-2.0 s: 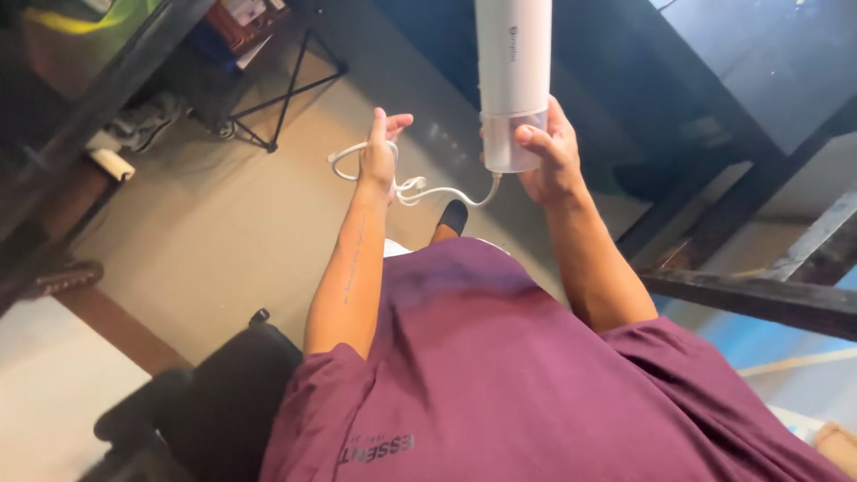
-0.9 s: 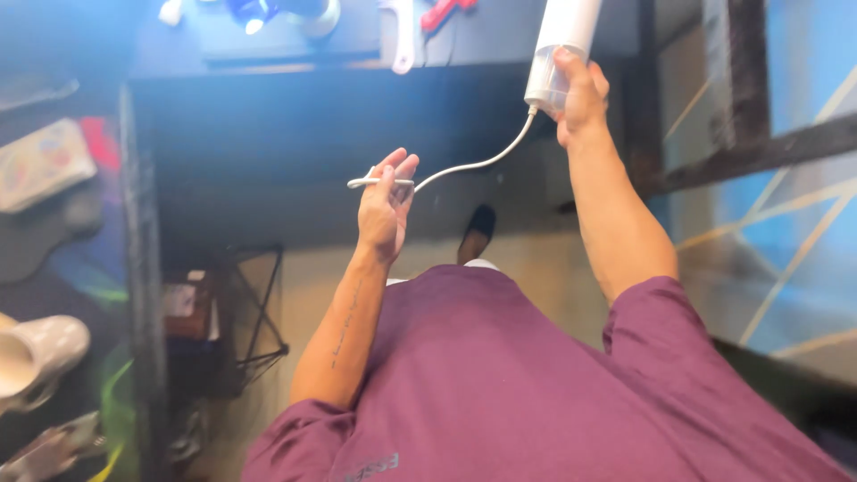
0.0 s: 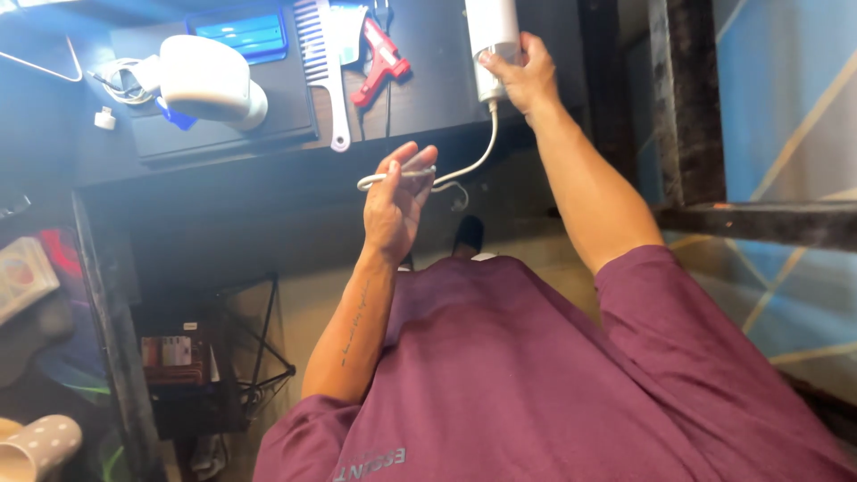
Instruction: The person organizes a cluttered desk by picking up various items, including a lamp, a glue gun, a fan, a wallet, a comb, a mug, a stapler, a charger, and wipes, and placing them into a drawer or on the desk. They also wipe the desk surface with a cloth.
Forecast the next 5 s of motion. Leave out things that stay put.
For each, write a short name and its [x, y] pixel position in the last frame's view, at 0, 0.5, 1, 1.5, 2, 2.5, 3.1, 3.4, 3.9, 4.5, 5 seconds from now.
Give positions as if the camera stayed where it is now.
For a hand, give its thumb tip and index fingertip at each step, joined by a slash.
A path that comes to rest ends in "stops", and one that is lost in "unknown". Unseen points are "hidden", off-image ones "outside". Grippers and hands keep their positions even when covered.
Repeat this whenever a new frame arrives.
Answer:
white cylindrical appliance with cord: [493, 29] [502, 70] stops
left hand: [392, 164]/[412, 146] [343, 194]/[375, 183] [292, 232]/[287, 235] [409, 223]/[398, 235] [405, 279]/[416, 275] [413, 197]/[422, 199] [463, 183]/[459, 188] [509, 154]/[504, 130] [509, 136]/[514, 149] [473, 122]/[481, 142] [463, 112]/[466, 134]
right hand: [484, 59]/[517, 37] [414, 168]/[393, 202] [356, 212]/[359, 199] [386, 261]/[396, 256] [435, 191]/[430, 193] [424, 257]/[414, 247] [489, 194]/[484, 190] [526, 181]/[522, 172] [511, 179]/[511, 165] [519, 185]/[516, 186] [647, 279]/[641, 283]

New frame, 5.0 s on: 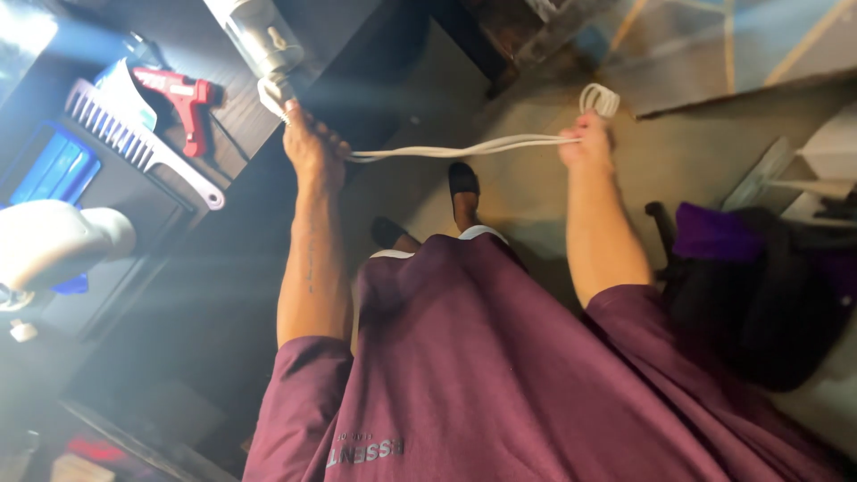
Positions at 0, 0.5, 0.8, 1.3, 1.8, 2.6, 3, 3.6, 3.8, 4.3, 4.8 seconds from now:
white cylindrical appliance with cord: [252, 20] [252, 20] [252, 20] [252, 20] [252, 20] [252, 20] [252, 20] [302, 60] [306, 147] [283, 385] [302, 316]
left hand: [287, 102]/[309, 118] [291, 93]/[318, 109] [309, 90]/[331, 94] [297, 100]/[309, 113] [314, 126]/[302, 118] [319, 148]/[304, 139] [322, 132]/[329, 140] [293, 69]/[322, 63] [295, 147]/[341, 125] [281, 338]/[314, 320] [278, 340]/[306, 335]
right hand: [590, 108]/[586, 117] [396, 110]/[394, 73] [328, 114]/[321, 98] [355, 107]/[350, 119] [350, 105]/[357, 90] [271, 153]/[293, 111] [335, 149]/[331, 137] [414, 171]/[419, 150] [402, 212]/[396, 198] [311, 388]/[278, 399] [319, 282]/[316, 258]

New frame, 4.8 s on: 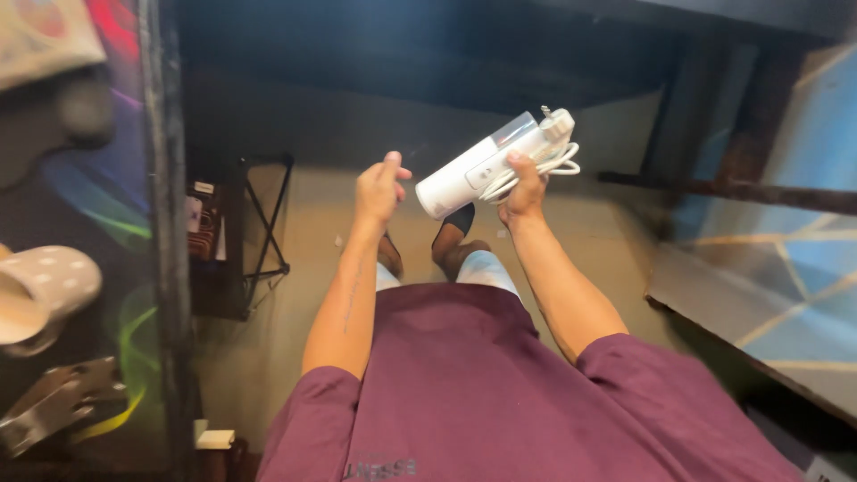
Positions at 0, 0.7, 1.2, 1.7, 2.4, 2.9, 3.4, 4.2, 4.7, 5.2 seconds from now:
white cylindrical appliance with cord: [479, 165] [411, 137] [413, 144] [417, 146] [370, 129] [354, 132] [352, 129] [362, 131] stops
black drawer full of assorted items: hidden hidden hidden [375, 125] [396, 132] [388, 133] stops
left hand: [397, 154]/[410, 179] [380, 122]/[386, 118] [389, 152]/[397, 149] [378, 147]/[386, 141] [369, 174]/[376, 171] [364, 168]/[361, 170] [373, 148]/[351, 144] [445, 174]/[441, 148] [498, 153]/[501, 141] outside
right hand: [514, 157]/[517, 135] [430, 124]/[425, 121] [428, 131]/[426, 127] [426, 126]/[424, 126] [370, 108]/[367, 109] [346, 112]/[369, 97] [361, 107]/[387, 92] [463, 147]/[464, 141] [597, 100]/[597, 87] outside

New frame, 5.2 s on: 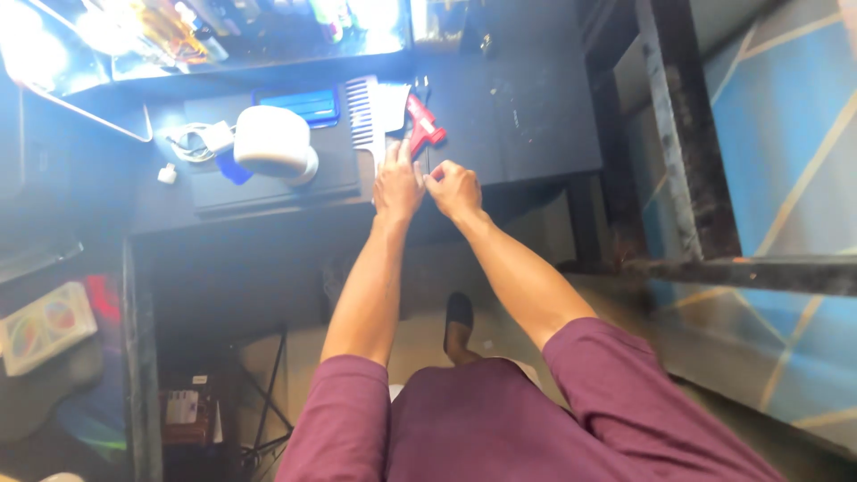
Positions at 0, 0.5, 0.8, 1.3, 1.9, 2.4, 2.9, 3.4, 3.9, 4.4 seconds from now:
red glue gun with black cord: [423, 126] [457, 115] [447, 117] [381, 256] [331, 319] [357, 326] [220, 388] [191, 384] [392, 299] [257, 334]
left hand: [416, 164]/[407, 138] [461, 145]/[451, 122] [459, 157]/[455, 142] [383, 306]/[387, 291] [349, 363]/[368, 344] [369, 344]/[402, 343] [231, 386]/[267, 389] [227, 381]/[250, 383] [422, 339]/[425, 346] [305, 343]/[315, 352]
right hand: [424, 175]/[435, 174] [468, 179]/[482, 171] [493, 182]/[503, 178] [451, 299]/[450, 277] [377, 416]/[370, 404] [426, 404]/[423, 408] [479, 378]/[482, 370] [515, 331]/[514, 321] [428, 380]/[421, 369] [508, 334]/[510, 328]

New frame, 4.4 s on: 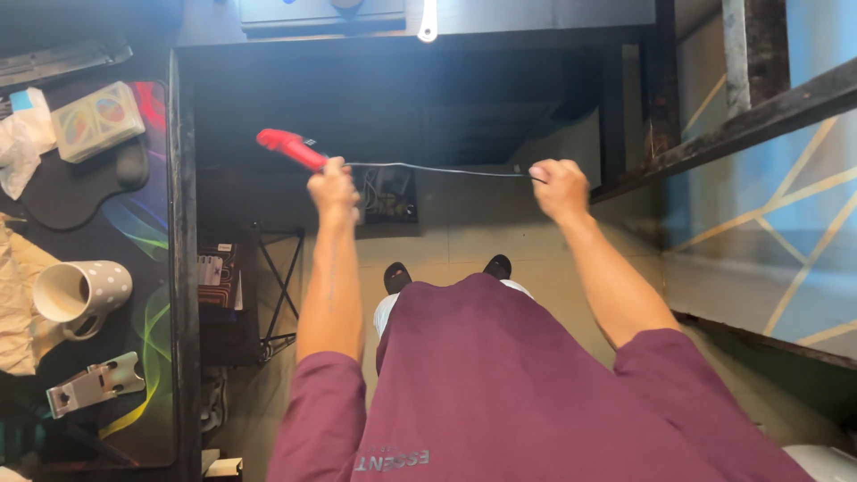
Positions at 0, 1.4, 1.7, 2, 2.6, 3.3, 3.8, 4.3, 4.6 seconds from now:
red glue gun with black cord: [291, 147] [362, 133] [370, 130] [354, 139] [305, 195] [370, 177] [360, 197] [335, 202] [360, 228]
left hand: [337, 156]/[345, 169] [392, 148]/[413, 140] [396, 147]/[416, 142] [408, 147]/[414, 144] [368, 163]/[364, 182] [438, 152]/[426, 152] [403, 178]/[406, 177] [412, 182]/[396, 196] [410, 205]/[409, 212]
right hand: [535, 167]/[537, 165] [449, 198]/[437, 164] [450, 210]/[431, 191] [453, 185]/[420, 213] [495, 143]/[506, 148] [442, 206]/[442, 199] [441, 185]/[419, 200] [400, 215]/[405, 195] [411, 237]/[406, 208]

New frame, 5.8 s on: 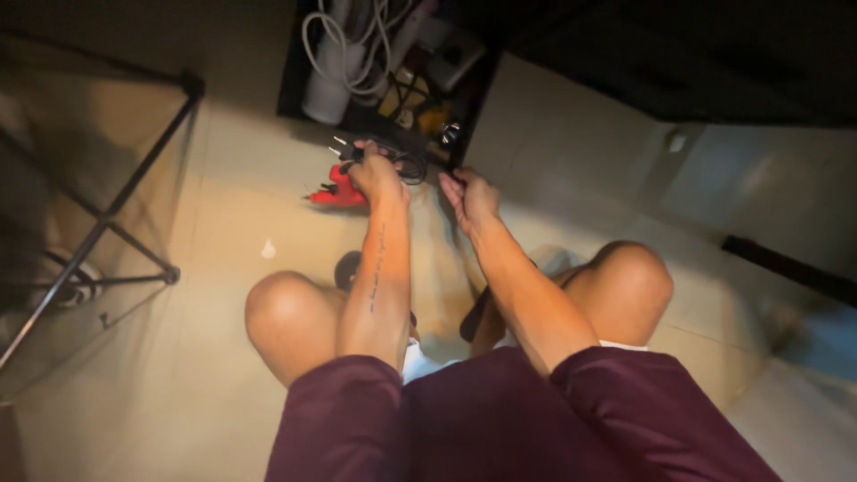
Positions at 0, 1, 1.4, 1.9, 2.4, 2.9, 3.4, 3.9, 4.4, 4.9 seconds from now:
red glue gun with black cord: [339, 193] outside [551, 64] [683, 137] [807, 326] outside outside [821, 100] hidden hidden
black drawer full of assorted items: [392, 78] [646, 18] hidden hidden hidden hidden hidden hidden hidden hidden
black drawer, mostly empty: hidden hidden hidden [843, 157] [825, 203] outside stops
left hand: [371, 141]/[369, 139] outside [632, 120]/[623, 82] [703, 226]/[707, 212] [826, 428]/[828, 399] outside outside [794, 150]/[763, 145] [718, 95]/[686, 91] [766, 254]/[764, 228]
right hand: [461, 170]/[456, 167] [714, 97]/[727, 57] [788, 159]/[780, 145] outside [716, 252]/[721, 231] [834, 386]/[744, 340] [851, 204]/[848, 187] [812, 140]/[798, 117] [780, 223]/[796, 197] [813, 294]/[836, 272]

